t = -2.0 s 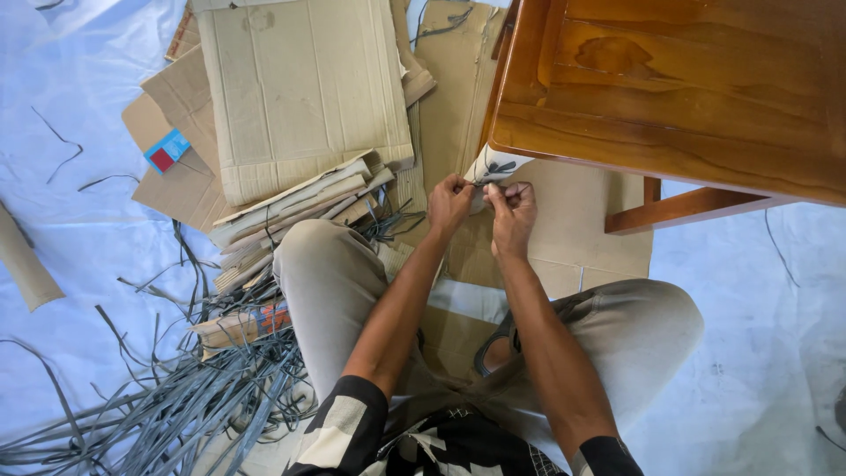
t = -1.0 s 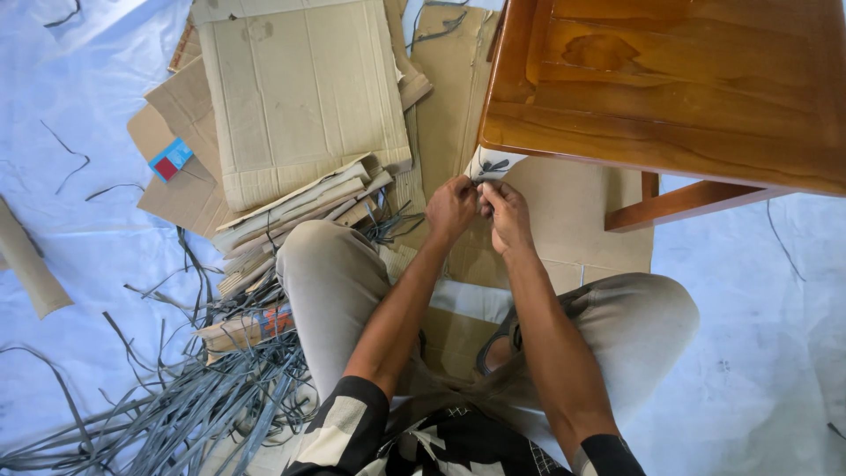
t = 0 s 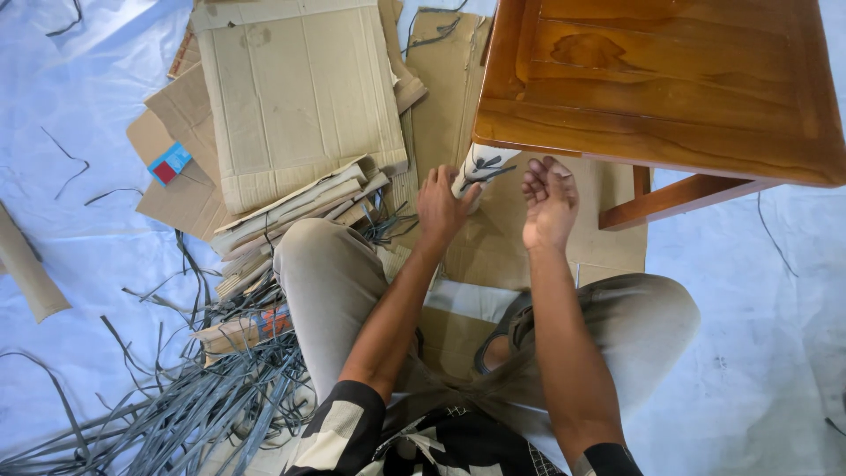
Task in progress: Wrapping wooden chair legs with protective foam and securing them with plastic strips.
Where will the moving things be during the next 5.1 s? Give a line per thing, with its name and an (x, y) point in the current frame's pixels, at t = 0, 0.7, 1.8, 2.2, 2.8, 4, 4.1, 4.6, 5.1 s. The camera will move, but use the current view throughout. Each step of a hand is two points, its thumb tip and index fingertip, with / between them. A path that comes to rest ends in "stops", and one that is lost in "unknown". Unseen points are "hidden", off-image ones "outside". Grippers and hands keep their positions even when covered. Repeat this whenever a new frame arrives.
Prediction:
wooden chair: (654, 85) (651, 87) (659, 99) (644, 115) stops
grey plastic strip: hidden hidden hidden hidden (429, 255) (428, 232) (424, 227) (412, 259) (435, 232)
left hand: (478, 189)/(455, 176) (471, 91)/(480, 91) (588, 112)/(572, 95) (534, 145)/(526, 139) (420, 276)/(423, 265) (426, 207)/(425, 200) (398, 209)/(397, 204) (388, 252)/(389, 246) (426, 216)/(422, 211)
right hand: (559, 170)/(550, 161) (673, 143)/(688, 155) (761, 109)/(739, 105) (646, 166)/(623, 167) (453, 278)/(446, 276) (466, 257)/(469, 271) (462, 286)/(471, 294) (435, 269)/(433, 269) (457, 245)/(453, 247)

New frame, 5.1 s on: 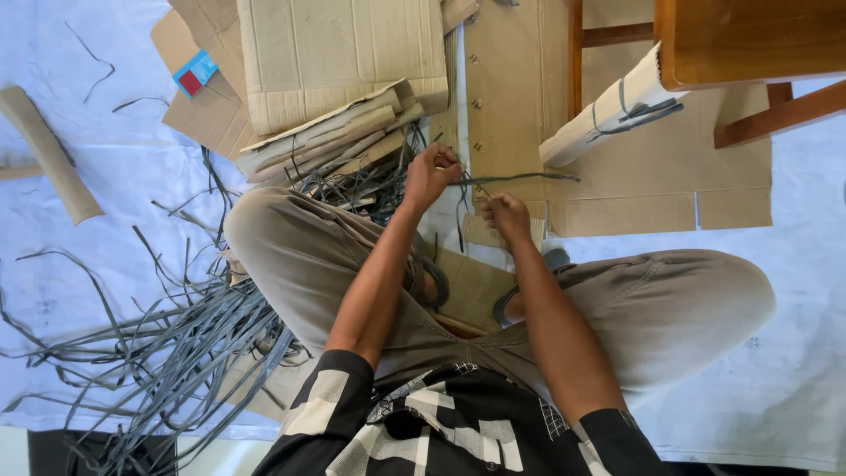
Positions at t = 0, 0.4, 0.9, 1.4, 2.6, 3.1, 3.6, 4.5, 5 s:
grey plastic strip: (468, 185) (486, 189) (489, 191) (505, 190) (547, 191) (600, 182) (588, 193) (574, 154) (559, 173)
left hand: (460, 167)/(455, 161) (485, 184)/(493, 167) (453, 176)/(451, 169) (434, 170)/(424, 163) (555, 179)/(555, 188) (553, 151)/(556, 113) (575, 166)/(585, 93) (550, 150)/(547, 148) (561, 157)/(557, 158)
right hand: (491, 201)/(486, 202) (490, 200)/(491, 199) (524, 211)/(527, 210) (576, 205)/(578, 209) (555, 200)/(549, 198) (652, 203)/(646, 206) (622, 146)/(622, 132) (598, 161)/(594, 164) (568, 171)/(566, 170)

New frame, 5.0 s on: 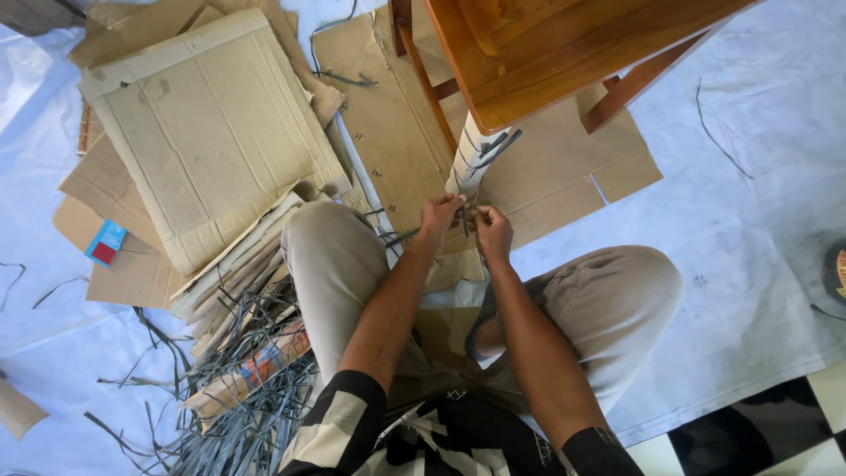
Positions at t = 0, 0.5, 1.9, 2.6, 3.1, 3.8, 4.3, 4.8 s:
left hand: (465, 199)/(463, 201) (469, 205)/(465, 207) (464, 197)/(463, 197) (455, 215)/(463, 208) (454, 217)/(455, 215) (441, 200)/(439, 203) (452, 217)/(451, 213) (468, 226)/(465, 222)
right hand: (473, 212)/(472, 210) (458, 224)/(456, 220) (470, 207)/(468, 204) (470, 214)/(466, 209) (467, 223)/(459, 212) (486, 214)/(490, 215) (483, 222)/(487, 223) (475, 235)/(474, 231)

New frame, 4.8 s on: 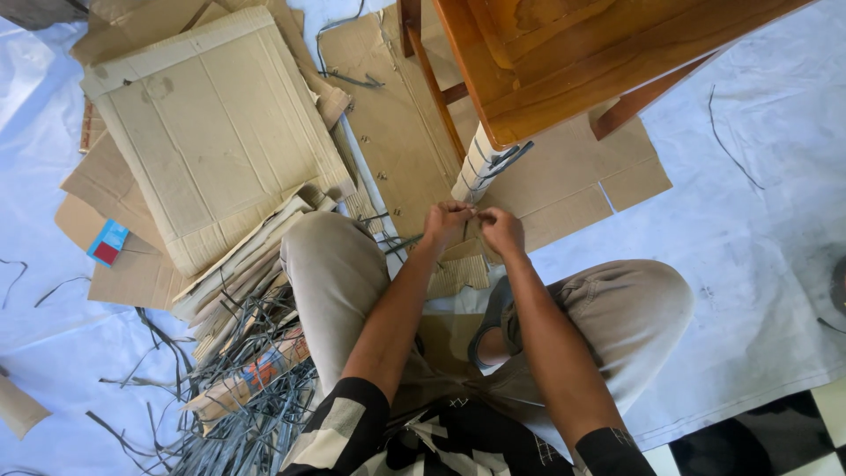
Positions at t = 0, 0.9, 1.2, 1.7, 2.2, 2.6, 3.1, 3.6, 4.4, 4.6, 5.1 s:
grey plastic strip: (472, 216) (475, 201) (476, 196) (476, 195) (476, 196) (479, 196) (479, 198) (480, 197) (481, 185) (484, 184) (484, 161)
left hand: (475, 212)/(473, 209) (468, 213)/(473, 203) (462, 190)/(465, 186) (473, 201)/(474, 203) (479, 202)/(476, 203) (475, 209)/(474, 206) (471, 208)/(471, 203) (470, 204)/(469, 203) (468, 207)/(467, 199) (451, 209)/(452, 202) (386, 221)/(388, 216)
right hand: (483, 221)/(481, 218) (483, 210)/(473, 202) (479, 205)/(479, 202) (479, 207)/(481, 207) (484, 208)/(479, 203) (482, 210)/(477, 203) (479, 208)/(481, 204) (485, 199)/(496, 196) (496, 182)/(502, 177) (502, 185)/(505, 182) (441, 248)/(440, 243)

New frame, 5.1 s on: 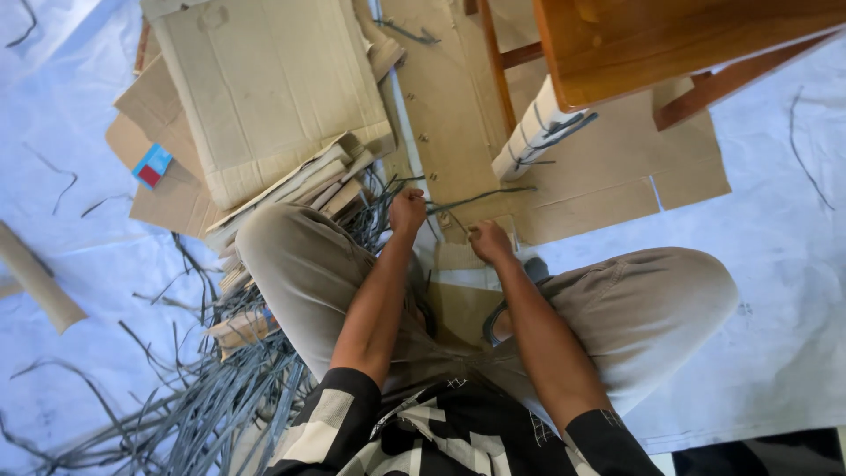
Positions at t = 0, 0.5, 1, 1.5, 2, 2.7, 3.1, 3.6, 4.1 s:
grey plastic strip: (452, 219) (446, 203) (471, 211) (485, 187) (501, 195) (579, 226) (529, 219) (527, 225) (513, 208)
left hand: (420, 200)/(423, 196) (421, 204)/(422, 203) (471, 183)/(466, 184) (495, 187)/(491, 190) (498, 195)/(494, 194) (489, 174)/(487, 169) (495, 171)/(501, 162) (498, 180)/(509, 175) (494, 183)/(512, 155)
right hand: (470, 235)/(469, 230) (465, 223)/(463, 215) (488, 239)/(487, 240) (496, 208)/(493, 211) (511, 214)/(517, 195) (590, 221)/(582, 225) (550, 186)/(548, 190) (531, 194)/(535, 195) (525, 196)/(534, 192)

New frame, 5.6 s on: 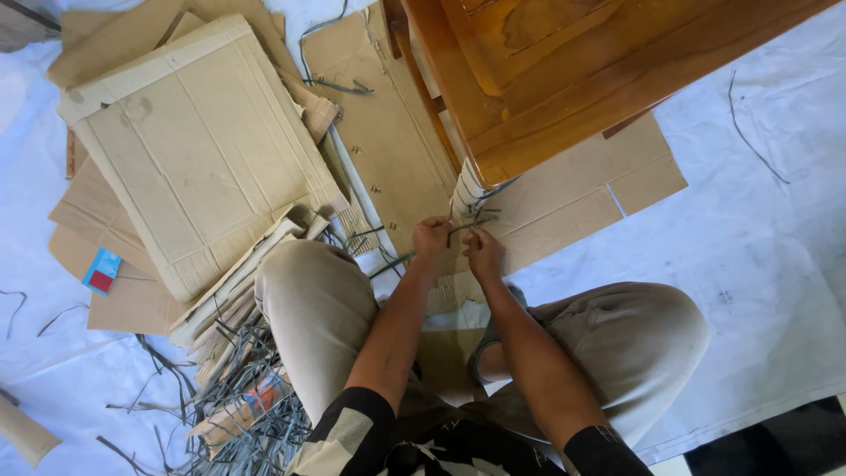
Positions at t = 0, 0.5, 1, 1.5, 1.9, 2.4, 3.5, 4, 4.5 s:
left hand: (450, 224)/(448, 221) (461, 234)/(454, 232) (456, 236)/(450, 235) (459, 241)/(453, 240) (462, 245)/(463, 238) (453, 243)/(453, 238) (453, 220)/(458, 227) (460, 224)/(461, 225) (454, 235)/(455, 232)
right hand: (473, 236)/(469, 230) (463, 250)/(457, 250) (456, 260)/(454, 257) (457, 231)/(461, 219) (456, 233)/(458, 223) (467, 240)/(461, 231) (463, 233)/(463, 235) (471, 235)/(466, 236) (466, 235)/(469, 231)

